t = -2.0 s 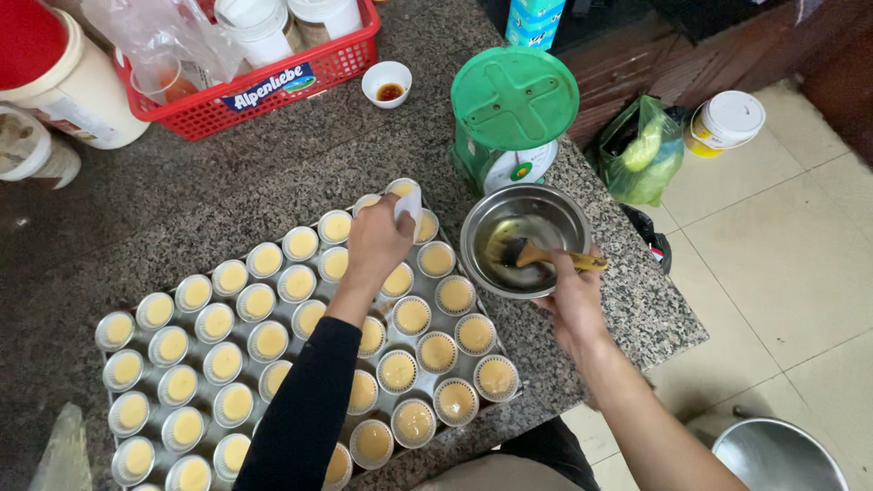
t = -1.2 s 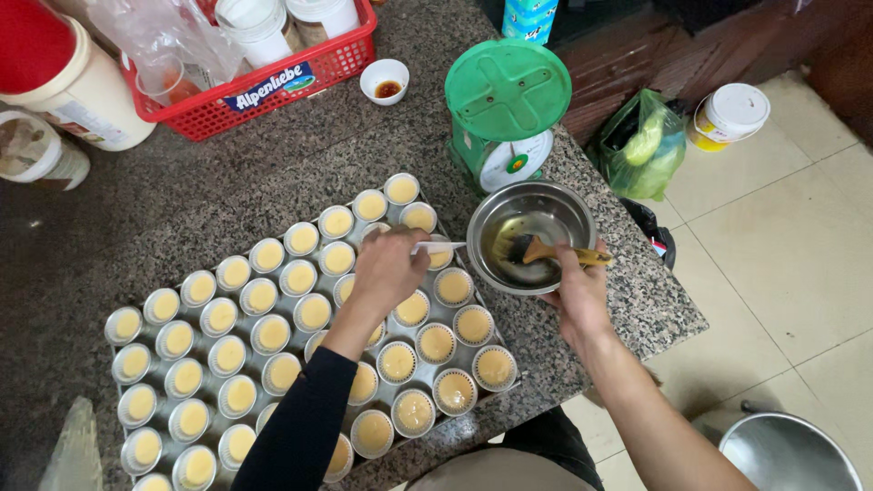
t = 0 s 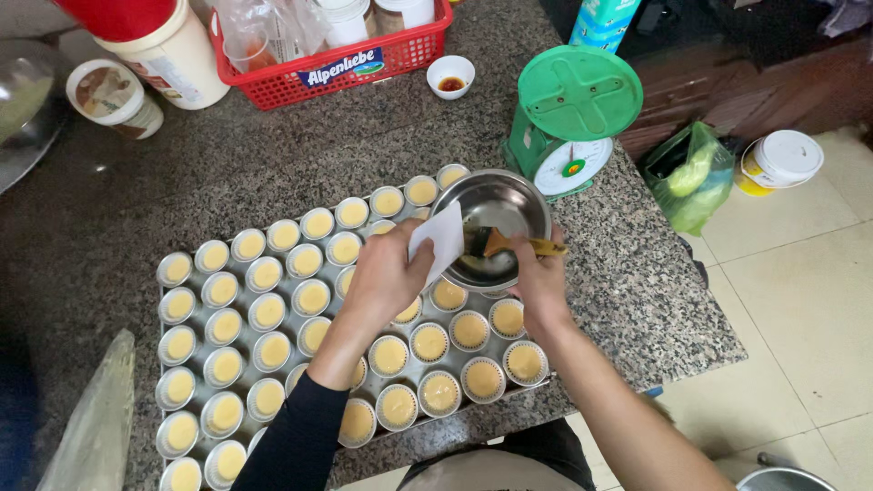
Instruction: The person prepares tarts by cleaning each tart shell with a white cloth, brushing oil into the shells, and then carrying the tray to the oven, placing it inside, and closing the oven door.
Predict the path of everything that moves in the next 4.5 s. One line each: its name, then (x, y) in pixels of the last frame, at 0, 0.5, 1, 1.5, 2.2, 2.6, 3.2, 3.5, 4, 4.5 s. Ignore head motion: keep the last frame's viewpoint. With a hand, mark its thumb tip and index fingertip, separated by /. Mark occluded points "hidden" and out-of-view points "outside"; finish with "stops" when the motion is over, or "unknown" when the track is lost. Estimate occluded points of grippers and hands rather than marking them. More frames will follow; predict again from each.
white plastic scraper: (438, 239) (418, 233) (436, 249) (502, 270) (446, 270) (457, 289) (477, 338) (469, 325) (564, 294) (597, 291)
small steel bowl of oil: (491, 229) (538, 237) (566, 246) (609, 253) (580, 258) (575, 259) (573, 268) (577, 275) (598, 293) (609, 283)
wooden-handled pastry brush: (516, 244) (559, 257) (587, 267) (630, 273) (604, 275) (599, 276) (597, 285) (602, 292) (623, 305) (633, 300)
left hand: (429, 243)/(428, 223) (415, 241)/(410, 224) (422, 254)/(428, 239) (489, 278)/(491, 265) (447, 279)/(433, 261) (448, 301)/(445, 282) (468, 345)/(469, 332) (468, 338)/(456, 317) (562, 310)/(547, 287) (591, 311)/(578, 287)
right hand: (518, 237)/(534, 215) (566, 249)/(582, 235) (597, 259)/(610, 250) (640, 266)/(649, 253) (615, 269)/(624, 252) (608, 269)/(614, 254) (606, 278)/(620, 257) (612, 285)/(621, 266) (631, 301)/(641, 274) (643, 296)/(653, 269)

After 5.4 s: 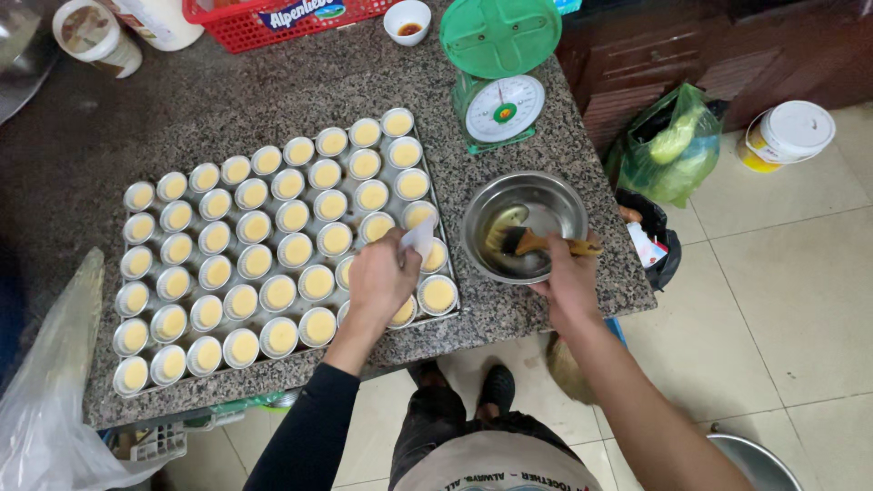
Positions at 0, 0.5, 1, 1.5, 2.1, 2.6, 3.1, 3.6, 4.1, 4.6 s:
white plastic scraper: (417, 240) (431, 273) (417, 283) (365, 291) (382, 313) (314, 219) (246, 199) (229, 114) (272, 83) (278, 73)
small steel bowl of oil: (525, 226) (536, 231) (519, 233) (486, 226) (485, 230) (445, 209) (316, 169) (253, 92) (285, 65) (296, 63)
wooden-handled pastry brush: (546, 244) (556, 249) (541, 251) (511, 240) (511, 244) (472, 219) (345, 170) (283, 88) (307, 57) (315, 42)
left hand: (413, 249)/(407, 236) (408, 283)/(416, 272) (414, 291)/(410, 276) (365, 300)/(359, 285) (376, 315)/(383, 301) (295, 224)/(294, 210) (227, 199)/(240, 195) (222, 118)/(231, 115) (270, 85)/(275, 82) (265, 64)/(265, 73)
right hand: (552, 237)/(565, 224) (563, 239)/(579, 225) (549, 242)/(568, 226) (519, 228)/(532, 217) (519, 233)/(534, 216) (484, 205)/(489, 188) (358, 159)/(374, 155) (300, 77)/(315, 91) (332, 75)/(331, 64) (365, 79)/(387, 66)

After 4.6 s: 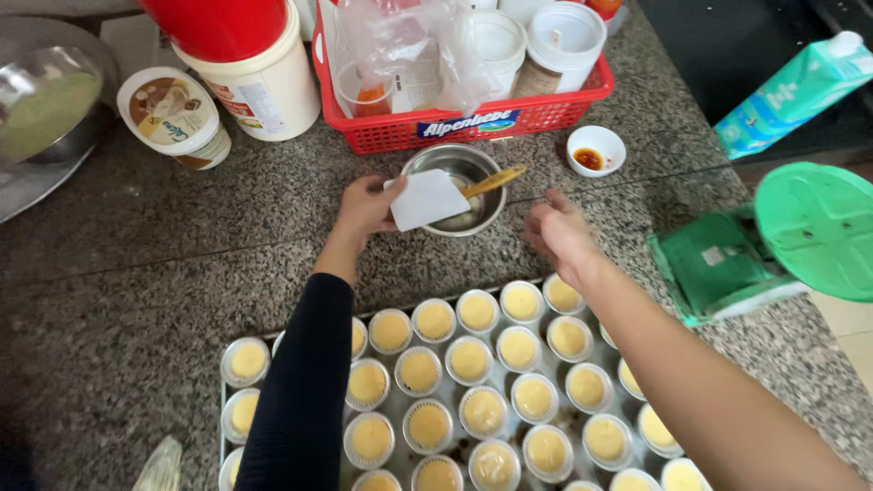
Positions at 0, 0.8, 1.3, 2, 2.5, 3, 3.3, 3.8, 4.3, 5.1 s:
white plastic scraper: (427, 199) (416, 123) stops
small steel bowl of oil: (454, 190) (445, 113) stops
left hand: (401, 181)/(384, 182) outside outside unknown
right hand: (533, 213)/(547, 192) outside outside unknown

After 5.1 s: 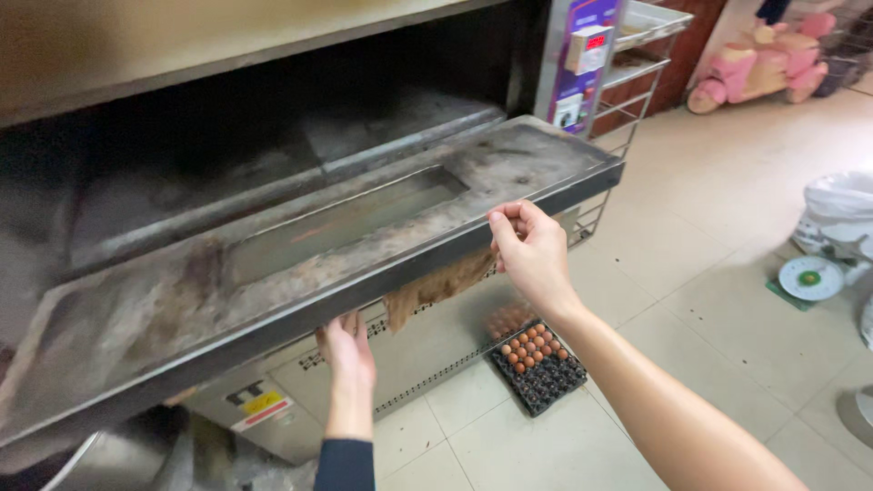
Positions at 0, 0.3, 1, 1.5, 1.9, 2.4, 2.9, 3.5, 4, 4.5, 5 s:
steel oven door with bar handle: (341, 252) (322, 258) stops
left hand: (335, 313)/(324, 309) (538, 336)/(525, 316) outside outside outside outside outside outside outside unknown
right hand: (492, 213)/(489, 217) (642, 254)/(633, 260) outside outside outside unknown

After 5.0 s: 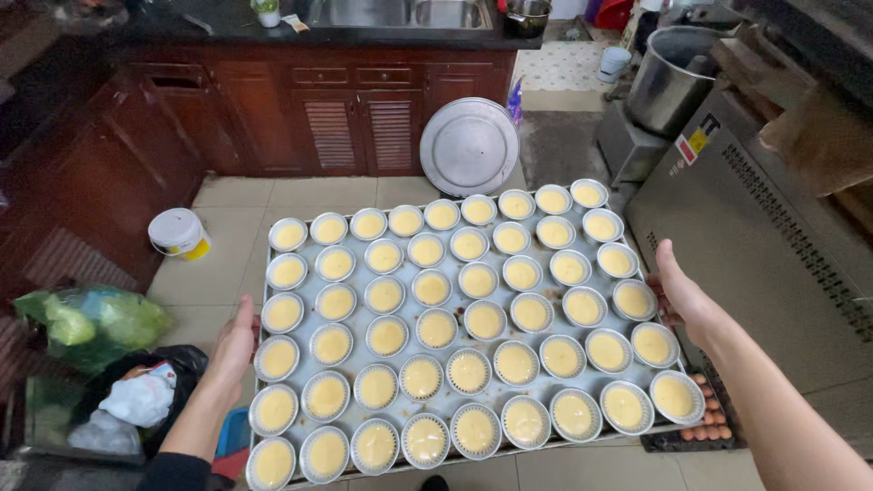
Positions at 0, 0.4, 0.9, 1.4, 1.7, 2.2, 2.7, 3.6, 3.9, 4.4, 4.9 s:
baking tray of filled tart tins: (460, 323) (427, 320) outside outside outside outside outside stops
left hand: (246, 298)/(273, 326) (203, 340)/(234, 354) outside unknown
right hand: (667, 246)/(640, 286) (598, 219)/(578, 256) (273, 257)/(293, 293) outside outside outside outside outside outside outside outside

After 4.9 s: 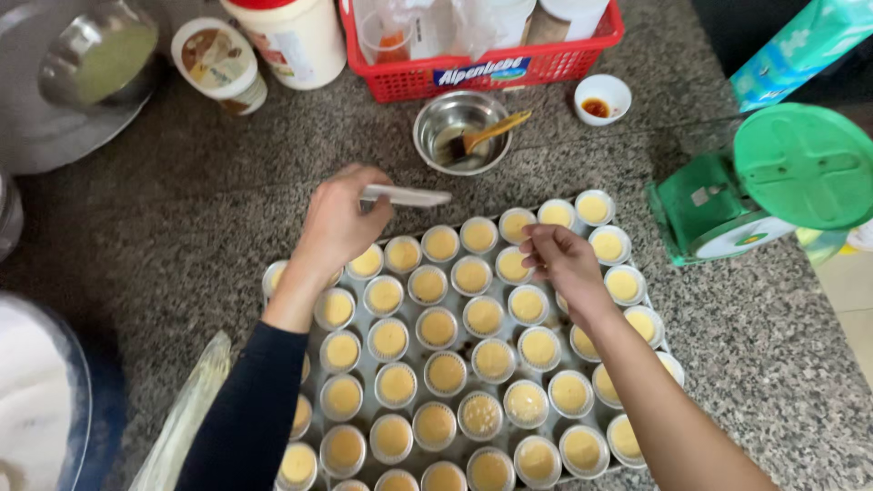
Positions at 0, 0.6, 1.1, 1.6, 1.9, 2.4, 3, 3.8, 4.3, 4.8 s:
white plastic scraper: (405, 196) (440, 151) (442, 148) (449, 146) (449, 146) (449, 146) (449, 146) hidden hidden hidden
baking tray of filled tart tins: (469, 363) (469, 363) (469, 363) (468, 359) (463, 340) (463, 356) (574, 468) outside hidden hidden
left hand: (386, 206)/(390, 190) (428, 151)/(425, 145) (417, 143)/(397, 152) (250, 306)/(267, 310) (229, 367)/(229, 367) (232, 355)/(239, 363) (317, 355)/(337, 362) outside outside unknown
right hand: (539, 231)/(524, 235) (588, 236)/(570, 239) (579, 227)/(561, 230) (631, 263)/(621, 258) (659, 268)/(642, 280) (667, 261)/(631, 283) outside/(789, 444) unknown

